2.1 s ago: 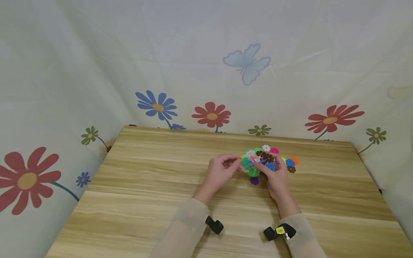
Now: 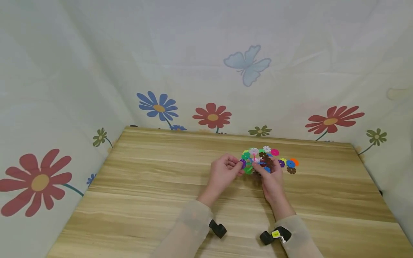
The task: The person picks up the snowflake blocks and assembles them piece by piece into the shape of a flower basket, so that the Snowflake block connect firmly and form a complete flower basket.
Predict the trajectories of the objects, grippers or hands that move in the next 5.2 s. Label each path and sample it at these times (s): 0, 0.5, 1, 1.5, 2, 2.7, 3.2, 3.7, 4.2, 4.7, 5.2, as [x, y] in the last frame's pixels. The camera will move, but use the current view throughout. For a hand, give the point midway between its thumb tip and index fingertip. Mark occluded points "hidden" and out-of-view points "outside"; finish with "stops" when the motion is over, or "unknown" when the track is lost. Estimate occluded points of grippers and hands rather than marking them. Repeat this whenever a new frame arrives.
multicolored snowflake block basket: [257, 163] [257, 162] [257, 163] [256, 162] [253, 170] [287, 168] [284, 163] [263, 164] [249, 170] stops
purple snowflake block: [243, 164] [243, 165] [243, 165] [242, 161] [242, 161] [282, 157] [283, 152] [257, 154] [244, 159] stops
orange snowflake block: hidden hidden hidden hidden hidden [265, 166] [259, 167] [239, 160] [236, 165] [238, 167] [240, 166]
left hand: [237, 163] [238, 165] [238, 165] [237, 161] [239, 157] [258, 158] [255, 166] [234, 158] [231, 163] [234, 165] [235, 163]
right hand: [253, 159] [252, 161] [252, 161] [254, 159] [251, 162] [287, 162] [284, 159] [260, 161] [246, 165] stops

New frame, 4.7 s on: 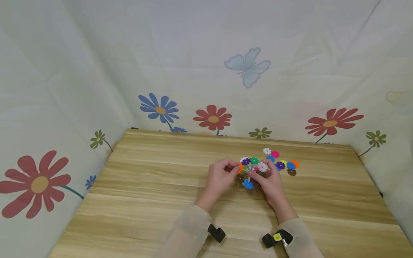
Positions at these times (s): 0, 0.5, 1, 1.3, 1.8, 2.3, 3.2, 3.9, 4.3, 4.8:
multicolored snowflake block basket: [252, 173] [252, 172] [250, 172] [243, 170] [226, 165] [211, 157] [205, 155] stops
purple snowflake block: [246, 161] [246, 160] [245, 160] [238, 158] [222, 154] [209, 146] [203, 143] stops
orange snowflake block: [239, 168] [241, 168] [238, 167] [231, 164] [216, 159] [202, 149] [197, 147] stops
purple snowflake block: [280, 166] [280, 166] [280, 166] [280, 166] [280, 166] [280, 166] [280, 166] [280, 166] [280, 166] [262, 174]
blue snowflake block: [291, 166] [291, 166] [291, 166] [291, 166] [291, 166] [291, 166] [291, 166] [291, 166] [291, 166] [278, 169]
blue snowflake block: hidden hidden [276, 168] [276, 168] [276, 168] [276, 168] [276, 168] [276, 168] [276, 168] [257, 173]
left hand: [235, 166] [237, 164] [236, 166] [228, 164] [210, 157] [194, 151] [192, 145] [252, 153] [271, 165] [256, 173]
right hand: [248, 167] [248, 166] [247, 166] [245, 164] [234, 164] [217, 157] [233, 155] [285, 159] [287, 163] [273, 168]

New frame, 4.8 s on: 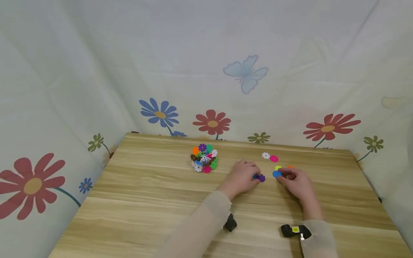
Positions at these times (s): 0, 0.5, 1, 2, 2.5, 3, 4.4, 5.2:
purple snowflake block: [261, 178] [235, 176] [232, 170] [238, 170] [238, 174] [237, 172] [230, 172] [231, 173]
blue snowflake block: [277, 173] [258, 175] [253, 171] [245, 171] [244, 174] [243, 172] [237, 170] [239, 172]
brown snowflake block: [288, 176] [269, 176] hidden hidden hidden hidden [261, 171] [251, 170]
blue snowflake block: [256, 177] [231, 176] [233, 176] hidden hidden hidden hidden hidden
left hand: [255, 178] [233, 174] [228, 170] [233, 170] stops
right hand: [272, 172] [253, 174] [250, 172] [241, 168] [240, 171] [241, 167] [256, 170] [248, 168]

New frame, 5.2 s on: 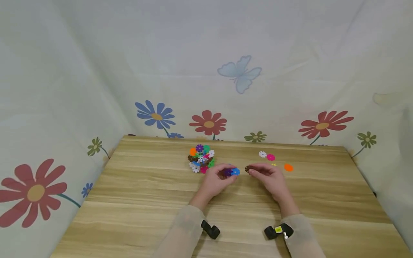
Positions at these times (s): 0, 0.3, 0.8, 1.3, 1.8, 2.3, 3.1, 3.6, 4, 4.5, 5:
brown snowflake block: [248, 169] [244, 170] [243, 170] [243, 170] [242, 171] [239, 169] [234, 169] stops
orange snowflake block: [288, 168] [288, 168] [288, 168] [288, 168] [288, 168] [288, 168] [288, 168] [287, 168] [282, 165] [255, 164] [242, 168]
right hand: [245, 167] [241, 168] [240, 169] [240, 170] [239, 170] [238, 169] [282, 161] [280, 166] [275, 162] [250, 164] [240, 169]

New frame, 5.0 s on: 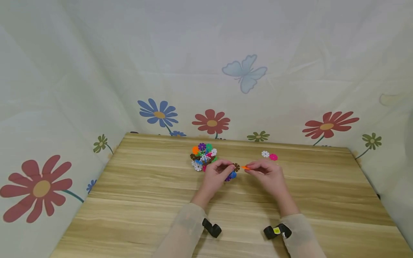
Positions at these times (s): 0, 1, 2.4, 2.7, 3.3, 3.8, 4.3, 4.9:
purple snowflake block: [228, 178] hidden [221, 181] [218, 183] hidden hidden hidden hidden
brown snowflake block: [236, 167] [236, 169] hidden hidden [217, 171] [219, 170] [222, 171] [222, 172]
orange snowflake block: [245, 168] [242, 169] [231, 166] [229, 169] [227, 172] [229, 170] [232, 171] [232, 171]
blue snowflake block: hidden [232, 175] [232, 175] [233, 175] [237, 174] [244, 169] [240, 170] [239, 171]
left hand: [229, 165] [230, 164] [226, 165] [224, 168] [223, 171] [225, 169] [228, 170] [228, 170]
right hand: [243, 169] [239, 171] [232, 171] [228, 172] [234, 172] [240, 168] [237, 169] [237, 170]

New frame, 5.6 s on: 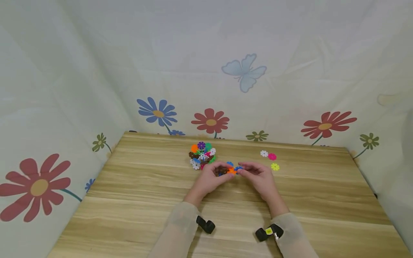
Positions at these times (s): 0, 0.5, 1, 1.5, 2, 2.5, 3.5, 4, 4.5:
orange snowflake block: [232, 171] [226, 174] [219, 171] [221, 171] [222, 170] [224, 172] [227, 174] [226, 175] hidden
blue snowflake block: [238, 169] [231, 169] [224, 165] [226, 168] [227, 168] [228, 168] [232, 169] stops
blue snowflake block: [230, 164] [230, 164] [230, 164] [231, 168] [239, 173] stops
left hand: [229, 171] [224, 167] [218, 163] [219, 166] [220, 166] [222, 165] [225, 167] stops
right hand: [235, 167] [232, 166] [228, 162] [226, 166] [235, 170] stops

